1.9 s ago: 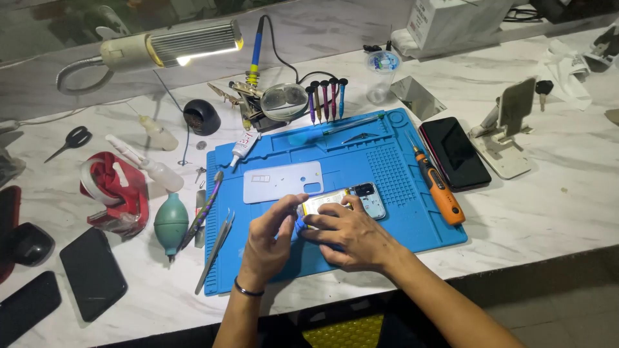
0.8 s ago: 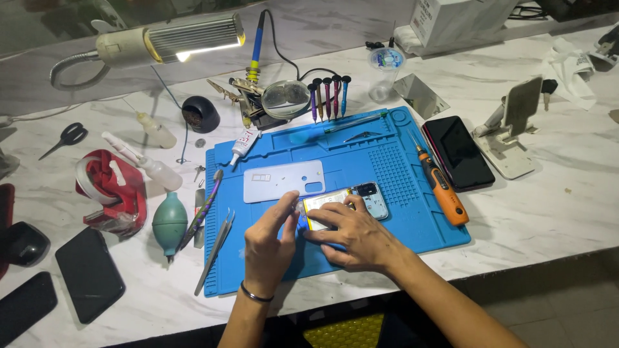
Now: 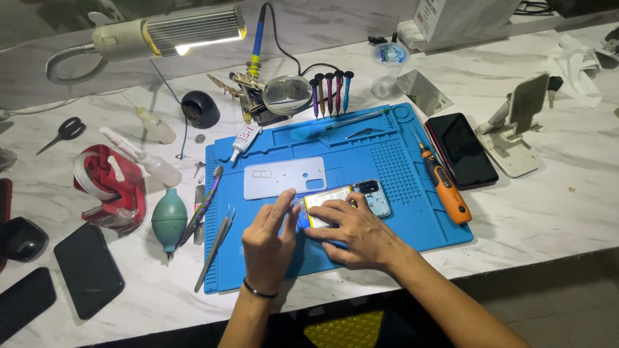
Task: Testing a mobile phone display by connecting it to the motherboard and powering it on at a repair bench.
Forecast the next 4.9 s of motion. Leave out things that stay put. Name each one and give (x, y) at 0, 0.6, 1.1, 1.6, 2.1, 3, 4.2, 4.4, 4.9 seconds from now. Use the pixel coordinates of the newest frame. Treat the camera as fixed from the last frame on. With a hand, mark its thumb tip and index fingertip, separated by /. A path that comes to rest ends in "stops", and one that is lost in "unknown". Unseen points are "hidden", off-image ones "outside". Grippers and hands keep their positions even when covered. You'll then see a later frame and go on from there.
dark precision screwdriver: (292, 205) (289, 206) (290, 207) (234, 191) (249, 190) (270, 203) (301, 219) stops
left hand: (296, 209)/(292, 192) (298, 205)/(287, 189) (295, 212)/(291, 195) (238, 194)/(201, 182) (249, 194)/(235, 188) (272, 210)/(252, 204) (303, 229)/(288, 219) stops
right hand: (327, 245)/(306, 235) (326, 246)/(306, 237) (327, 247)/(306, 236) (328, 249)/(303, 235) (328, 241)/(307, 217) (332, 218)/(328, 210) stops

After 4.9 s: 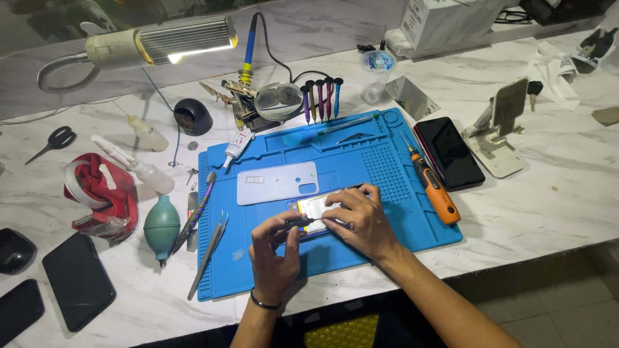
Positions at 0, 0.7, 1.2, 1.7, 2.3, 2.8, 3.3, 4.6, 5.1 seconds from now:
dark precision screwdriver: (295, 223) (298, 223) (300, 223) (299, 224) (298, 223) (250, 210) (270, 211) (277, 209) (277, 207)
left hand: (296, 232)/(283, 222) (300, 232)/(286, 221) (302, 232)/(290, 224) (301, 233)/(288, 223) (301, 233)/(286, 221) (252, 215)/(224, 208) (275, 214)/(261, 197) (281, 214)/(274, 195) (291, 205)/(276, 185)
right hand: (324, 222)/(324, 215) (324, 222)/(325, 215) (324, 220)/(324, 216) (322, 221)/(324, 217) (320, 225)/(316, 209) (327, 223)/(318, 210) (320, 229)/(317, 226) (321, 228)/(317, 225) (317, 237)/(310, 227)

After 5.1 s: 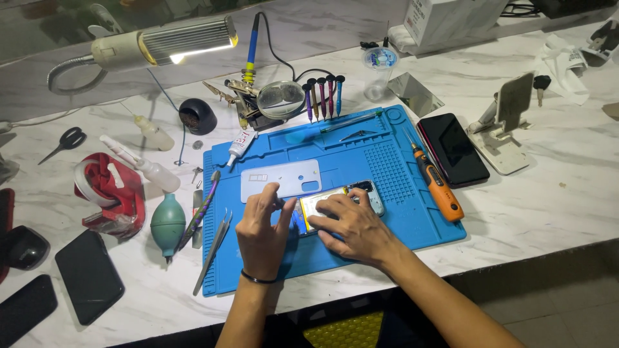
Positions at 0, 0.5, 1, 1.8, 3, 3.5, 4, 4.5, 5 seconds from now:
dark precision screwdriver: (279, 204) (277, 198) (279, 196) (285, 198) (292, 200) (282, 199) (293, 200) (280, 198) (256, 198)
left hand: (292, 202)/(277, 183) (289, 194)/(275, 176) (289, 193)/(279, 174) (287, 202)/(286, 179) (296, 205)/(300, 181) (287, 199)/(281, 181) (295, 205)/(297, 183) (283, 201)/(279, 183) (265, 203)/(239, 181)

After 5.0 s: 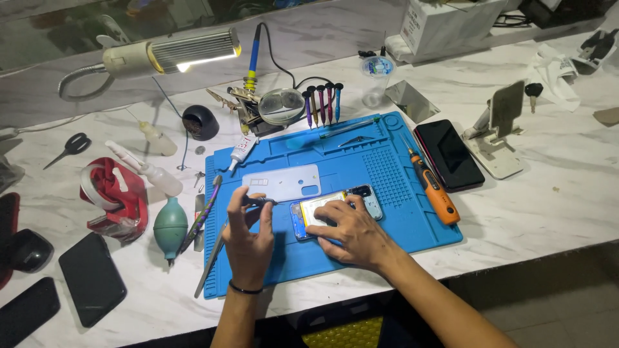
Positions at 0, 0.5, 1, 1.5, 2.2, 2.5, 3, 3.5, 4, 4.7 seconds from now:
dark precision screwdriver: (258, 201) (251, 188) (278, 194) (276, 197) (244, 199) (250, 194) (249, 194) (270, 211) (284, 213) (245, 216)
left hand: (267, 206)/(242, 184) (254, 190)/(234, 174) (271, 206)/(280, 180) (267, 207)/(276, 190) (248, 192)/(231, 189) (248, 185)/(237, 187) (247, 183)/(236, 185) (263, 203)/(247, 204) (283, 206)/(269, 204) (226, 206)/(217, 209)
right hand: (321, 240)/(309, 232) (322, 240)/(308, 233) (322, 239)/(309, 233) (323, 240)/(309, 233) (322, 240)/(309, 232) (322, 240)/(310, 232) (322, 239)/(310, 232) (325, 221)/(320, 210) (321, 221)/(322, 219) (323, 219)/(321, 218)

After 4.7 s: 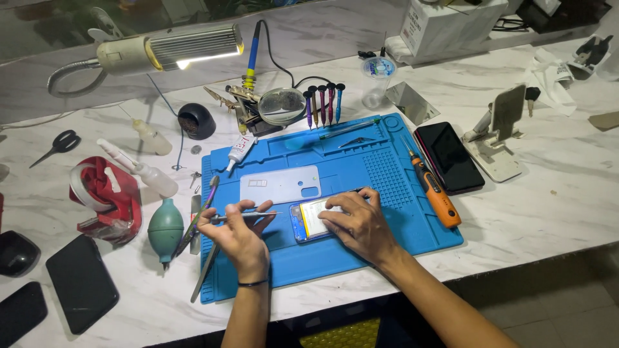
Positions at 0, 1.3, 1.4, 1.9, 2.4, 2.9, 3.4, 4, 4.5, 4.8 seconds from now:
dark precision screwdriver: (245, 217) (284, 221) (285, 221) (287, 223) (287, 224) (274, 222) (258, 200) (276, 198) stops
left hand: (225, 206)/(215, 210) (289, 223)/(266, 216) (289, 223)/(267, 215) (292, 221)/(270, 214) (293, 222)/(272, 214) (278, 220)/(253, 216) (271, 198)/(242, 187) (287, 199)/(272, 184) stops
right hand: (324, 220)/(322, 219) (325, 221)/(322, 216) (325, 221)/(322, 216) (325, 225)/(322, 221) (324, 227)/(323, 224) (334, 227)/(322, 208) (336, 230)/(318, 222) (331, 230)/(330, 235) stops

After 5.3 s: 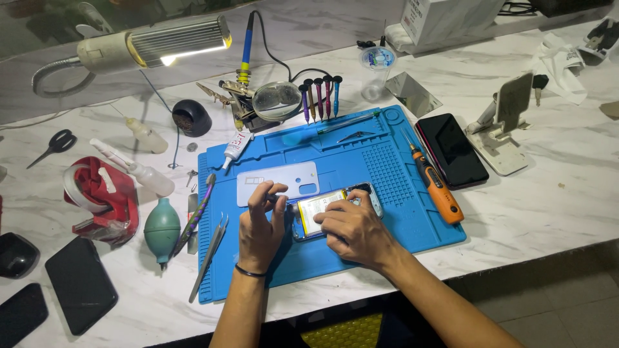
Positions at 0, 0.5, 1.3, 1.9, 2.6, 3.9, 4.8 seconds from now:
dark precision screwdriver: (272, 198) (271, 187) (282, 193) (279, 188) (275, 190) (282, 194) (283, 191)
left hand: (284, 200)/(271, 184) (280, 188)/(265, 165) (290, 199)/(285, 168) (286, 186)/(281, 163) (292, 188)/(272, 165) (281, 195)/(287, 170) (295, 189)/(285, 164)

